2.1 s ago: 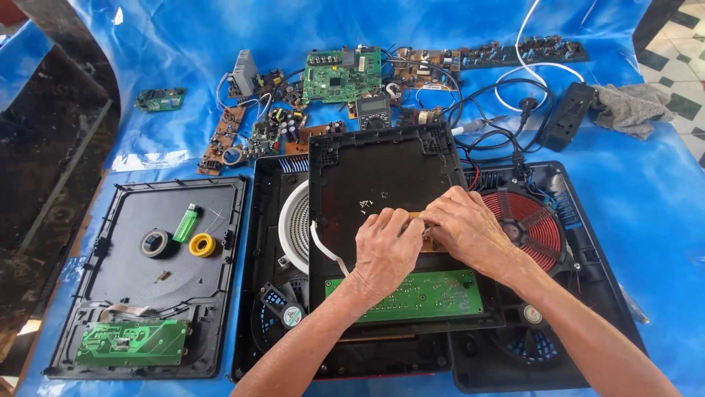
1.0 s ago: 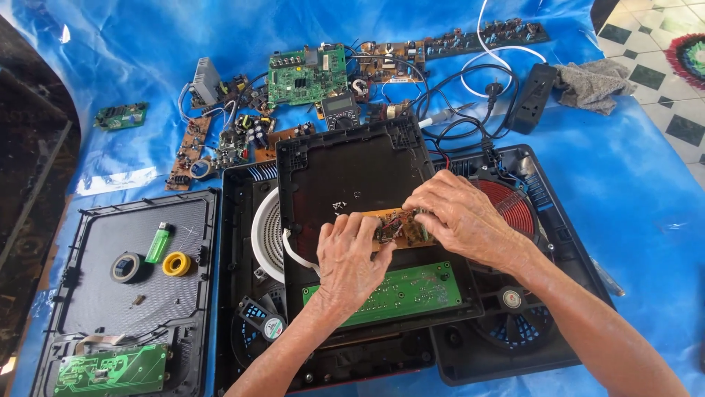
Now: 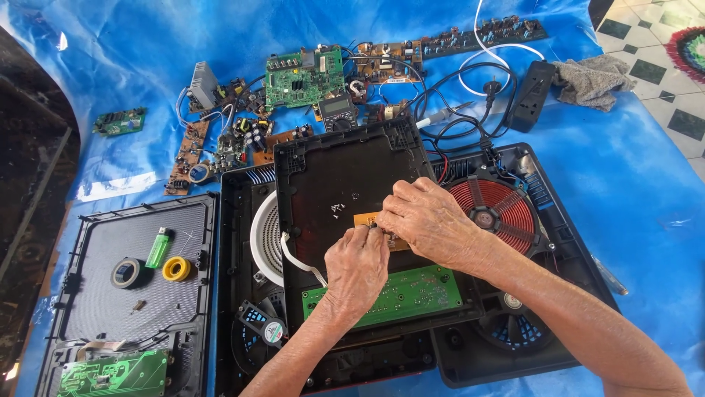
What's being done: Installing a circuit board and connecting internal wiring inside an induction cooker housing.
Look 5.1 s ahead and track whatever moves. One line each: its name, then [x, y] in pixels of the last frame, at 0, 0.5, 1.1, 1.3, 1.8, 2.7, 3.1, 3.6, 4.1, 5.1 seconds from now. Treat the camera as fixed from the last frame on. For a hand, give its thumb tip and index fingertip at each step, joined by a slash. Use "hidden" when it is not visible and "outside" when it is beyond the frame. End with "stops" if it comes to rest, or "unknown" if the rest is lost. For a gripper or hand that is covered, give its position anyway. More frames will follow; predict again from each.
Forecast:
left hand: [384, 239]/[380, 240] [373, 245]/[374, 239] [380, 239]/[377, 234] [381, 237]/[378, 232] [383, 237]/[379, 233] [381, 231]/[384, 231] [382, 228]/[382, 227] [387, 221]/[389, 219] [384, 219]/[391, 225] [388, 222]/[394, 220]
right hand: [388, 225]/[393, 224] [406, 217]/[410, 219] [400, 217]/[406, 221] [400, 217]/[405, 221] [399, 219]/[398, 223] [391, 217]/[394, 220] [396, 213]/[397, 209] [386, 241]/[390, 217] [384, 240]/[390, 223] [386, 238]/[393, 224]

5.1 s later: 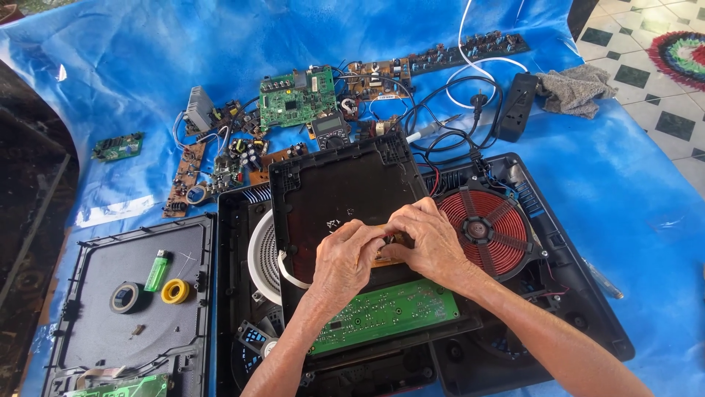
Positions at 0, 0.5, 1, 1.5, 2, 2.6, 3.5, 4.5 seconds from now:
left hand: [379, 238]/[386, 236] [370, 247]/[379, 238] [376, 253]/[377, 246] [379, 258]/[378, 252] stops
right hand: [379, 253]/[385, 240] [386, 238]/[391, 234] [384, 236]/[395, 239] [382, 249]/[384, 246] [382, 245]/[391, 250] [386, 240]/[385, 244] [396, 238]/[390, 241] [393, 237]/[392, 239]

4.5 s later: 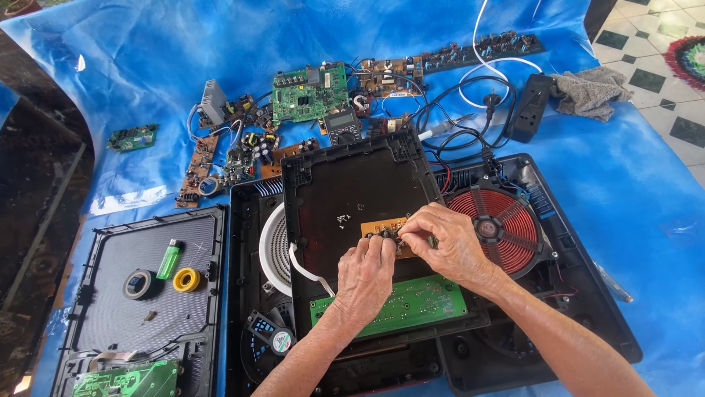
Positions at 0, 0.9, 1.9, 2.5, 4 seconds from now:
right hand: [402, 232]/[400, 235] [409, 236]/[404, 239] [400, 236]/[403, 242] [415, 218]/[408, 219] [400, 233]/[399, 236]

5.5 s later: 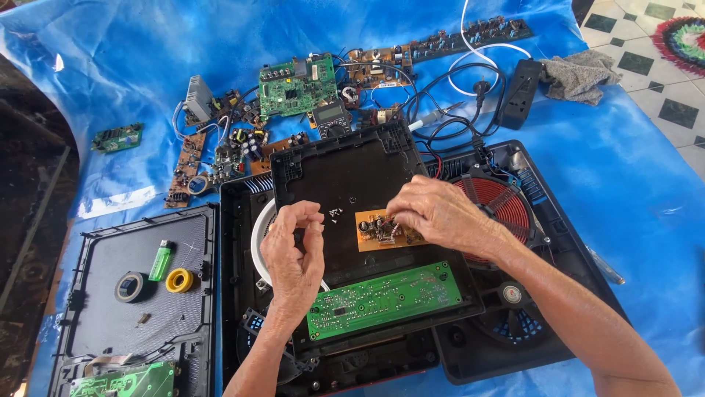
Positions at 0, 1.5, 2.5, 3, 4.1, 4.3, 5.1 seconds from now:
small orange circuit board: [394, 228] [393, 230] [393, 230] [393, 230] [404, 215] [415, 211] [419, 214]
left hand: [308, 223]/[320, 209] [316, 223]/[329, 216] [428, 300]/[402, 264] [427, 297]/[401, 262] [424, 290]/[403, 264] [425, 291]/[401, 261] [428, 295]/[408, 258]
right hand: [392, 210]/[392, 217] [343, 206]/[349, 204] [345, 204]/[338, 202] [384, 199]/[380, 202] [391, 194]/[394, 203] [405, 202]/[403, 202] [432, 228]/[400, 185]

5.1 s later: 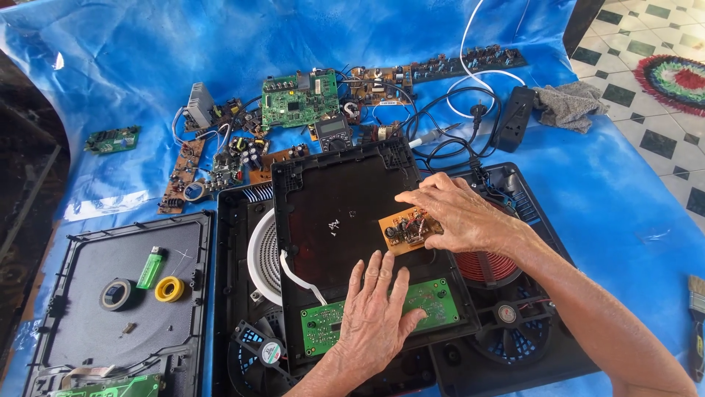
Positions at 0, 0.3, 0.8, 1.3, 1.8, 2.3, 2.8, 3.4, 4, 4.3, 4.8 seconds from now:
small orange circuit board: [416, 228] [416, 229] [416, 230] [419, 225] [432, 218] [432, 217] [433, 213] [424, 237] stops
left hand: [424, 310]/[405, 272] [424, 309]/[405, 273] [425, 310]/[405, 273] [424, 310]/[404, 274] [425, 311]/[406, 274] [409, 286]/[395, 268] [425, 299]/[409, 282] [438, 317]/[416, 289] [441, 315]/[419, 289] [439, 313]/[419, 290] [437, 312]/[419, 291]
right hand: [428, 243]/[399, 199] [425, 241]/[400, 205] [426, 246]/[400, 208] [430, 241]/[405, 203] [440, 234]/[424, 194] [439, 239]/[427, 195] [442, 232]/[430, 194] [431, 257]/[414, 214] stops

